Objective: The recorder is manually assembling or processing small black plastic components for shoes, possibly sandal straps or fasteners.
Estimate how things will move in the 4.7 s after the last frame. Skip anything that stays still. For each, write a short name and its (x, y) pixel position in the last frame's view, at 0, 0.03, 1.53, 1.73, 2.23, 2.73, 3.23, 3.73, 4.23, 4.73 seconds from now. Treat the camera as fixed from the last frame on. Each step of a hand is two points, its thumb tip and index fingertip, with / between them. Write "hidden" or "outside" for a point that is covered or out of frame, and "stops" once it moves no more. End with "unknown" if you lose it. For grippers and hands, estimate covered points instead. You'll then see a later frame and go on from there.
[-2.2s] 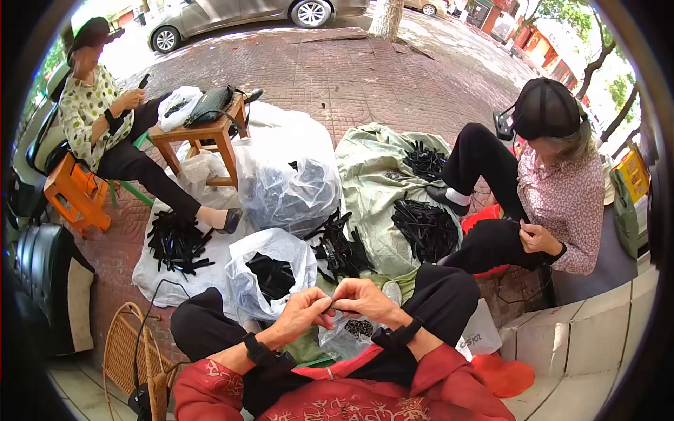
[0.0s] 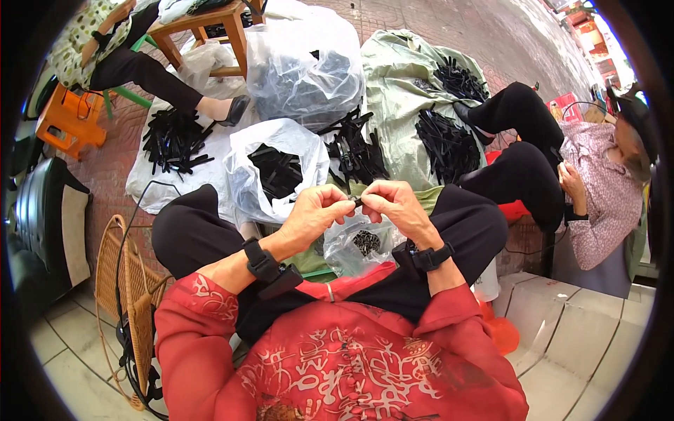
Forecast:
black sandal strap with metal buckle: (356, 201) (357, 202) (357, 214) (347, 222) (350, 220) (353, 219) (350, 218) (353, 222) (355, 228) (358, 237)
left hand: (350, 203)/(350, 206) (351, 204)/(351, 207) (349, 220)/(355, 220) (347, 215)/(355, 219) (349, 219)/(352, 226) (350, 222)/(351, 226) (343, 223)/(345, 226) (347, 224)/(350, 229) (352, 233)/(353, 235) (353, 243)/(350, 245)
right hand: (367, 197)/(362, 200) (368, 197)/(363, 202) (367, 205)/(364, 213) (367, 203)/(365, 212) (361, 208)/(360, 217) (362, 217)/(361, 222) (357, 219)/(355, 224) (362, 220)/(362, 219) (364, 226)/(364, 225) (367, 237)/(367, 237)

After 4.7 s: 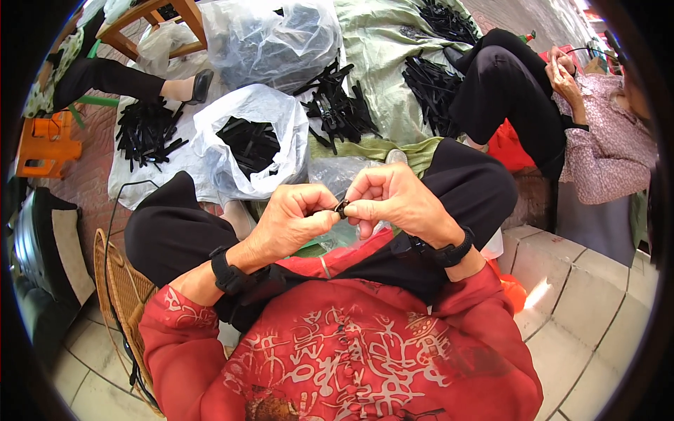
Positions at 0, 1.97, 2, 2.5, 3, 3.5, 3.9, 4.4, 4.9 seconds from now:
black sandal strap with metal buckle: (341, 208) (346, 208) (344, 208) (344, 209) (345, 205) (340, 202) (342, 192) (346, 192) (351, 196)
left hand: (336, 216)/(333, 218) (349, 226)/(350, 203) (350, 225)/(350, 203) (347, 220)/(344, 216) (339, 205)/(339, 208) (336, 202)/(339, 178) (329, 180)/(327, 171) (334, 194)/(332, 197) (327, 201)/(333, 200)
right hand: (351, 208)/(351, 208) (363, 192)/(362, 197) (360, 195)/(360, 200) (354, 198)/(360, 199) (347, 195)/(355, 198) (354, 210)/(346, 183) (350, 204)/(344, 184) (348, 198)/(341, 182) (353, 206)/(348, 189)

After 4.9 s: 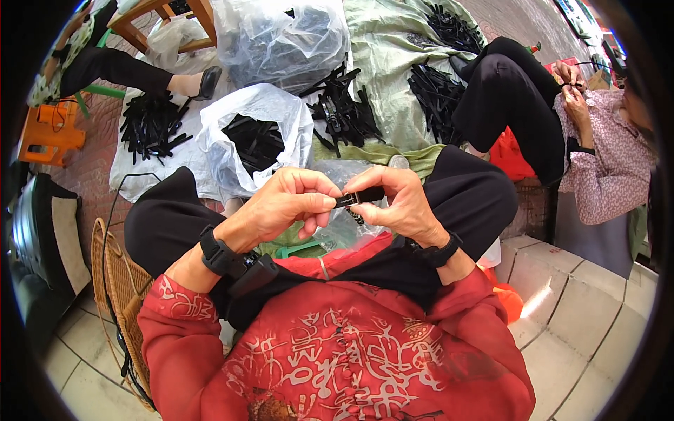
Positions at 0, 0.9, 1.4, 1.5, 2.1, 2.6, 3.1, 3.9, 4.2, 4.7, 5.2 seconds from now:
black sandal strap with metal buckle: (355, 198) (352, 200) (356, 204) (356, 205) (352, 209) (346, 209) (346, 212) (343, 209) (340, 206) (339, 204) (331, 204)
left hand: (331, 202)/(337, 201) (337, 207)/(337, 208) (332, 206)/(338, 207) (332, 208)/(339, 208) (326, 216)/(329, 213) (326, 204)/(331, 203) (330, 214)/(329, 213) (323, 212)/(321, 208) (325, 203)/(327, 197) (324, 208)/(322, 204) (317, 197)/(317, 199)
right hand: (356, 208)/(352, 191) (355, 206)/(352, 194) (356, 214)/(356, 198) (356, 215)/(355, 199) (356, 217)/(357, 201) (354, 213)/(350, 204) (352, 217)/(346, 206) (345, 216)/(343, 202) (347, 212)/(343, 199) (343, 209)/(338, 197) (335, 210)/(329, 194)

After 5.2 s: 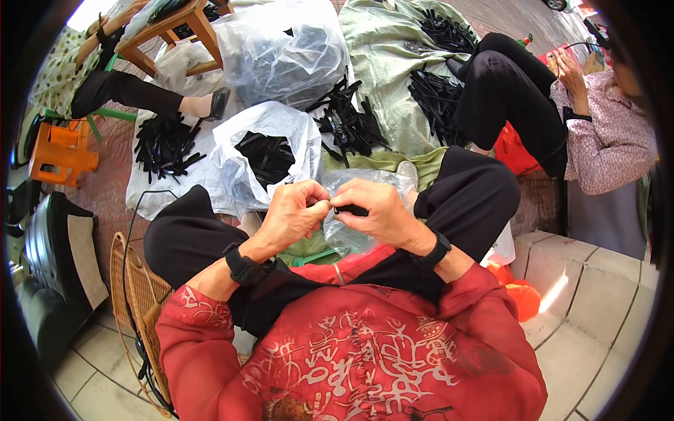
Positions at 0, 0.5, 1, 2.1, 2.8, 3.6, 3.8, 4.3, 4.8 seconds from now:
black sandal strap with metal buckle: (341, 208) (338, 198) (341, 195) (349, 220) (348, 215) (349, 190) (348, 187) (344, 183) (342, 188)
left hand: (327, 203)/(327, 205) (332, 197)/(335, 199) (330, 189)/(340, 184) (349, 215)/(353, 210) (342, 202)/(359, 206) (348, 203)/(353, 195) (346, 199)/(351, 192) (339, 192)/(342, 185) (340, 200)/(336, 193)
right hand: (345, 213)/(338, 199) (346, 200)/(346, 198) (353, 194)/(353, 194) (362, 184)/(359, 183) (361, 179)/(355, 169) (371, 179)/(366, 189) (368, 179)/(366, 190) (361, 190)/(366, 192) (358, 192)/(358, 191)

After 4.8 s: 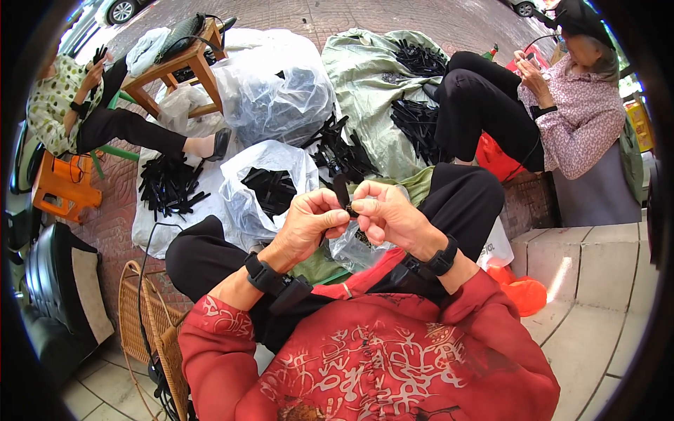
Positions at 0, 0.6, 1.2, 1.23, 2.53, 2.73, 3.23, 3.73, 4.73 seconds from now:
black sandal strap with metal buckle: (345, 202) (349, 200) (349, 200) (349, 200) (354, 207) (352, 210) (355, 203) (348, 221) hidden
left hand: (344, 213)/(341, 208) (345, 209)/(342, 208) (341, 203)/(342, 203) (342, 203)/(343, 203) (349, 217)/(356, 213) (350, 219)/(357, 215) (348, 213)/(352, 217) (345, 228)/(340, 237) (308, 195)/(311, 192)
right hand: (359, 203)/(359, 203) (364, 210)/(356, 200) (363, 188)/(354, 189) (363, 189)/(354, 189) (363, 198)/(367, 200) (359, 205)/(365, 202) (364, 198)/(359, 201) (352, 220)/(355, 219) (357, 182)/(358, 190)

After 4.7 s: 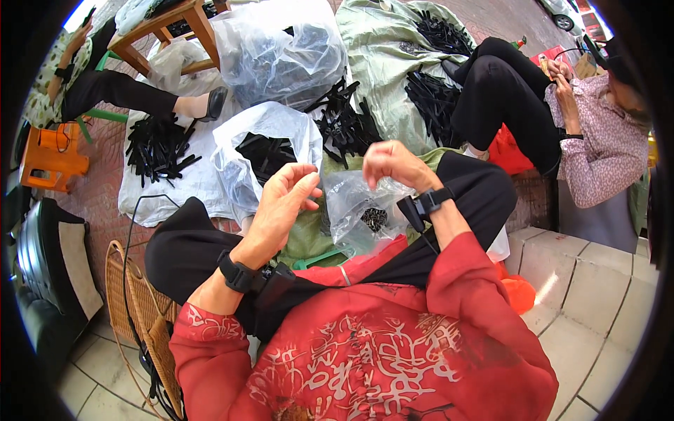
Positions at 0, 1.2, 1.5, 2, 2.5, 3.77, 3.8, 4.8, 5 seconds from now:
black sandal strap: hidden hidden (281, 168) (270, 143) (325, 153) (343, 174) (343, 174) (354, 187) (356, 184)
small metal buckle: hidden hidden hidden (355, 210) (373, 182) (357, 152) (357, 152) (361, 179) (364, 174)
left hand: (315, 175)/(318, 171) (274, 168)/(265, 165) (284, 174)/(278, 172) (275, 154)/(273, 156) (319, 174)/(317, 147) (339, 179)/(343, 175) (339, 179)/(343, 176) (346, 184)/(354, 186) (346, 186)/(355, 184)
right hand: (369, 161)/(368, 171) (357, 220)/(353, 219) (359, 221)/(359, 224) (359, 218)/(359, 217) (380, 190)/(372, 185) (371, 151)/(358, 140) (370, 152)/(358, 142) (369, 178)/(356, 163) (367, 180)/(357, 165)

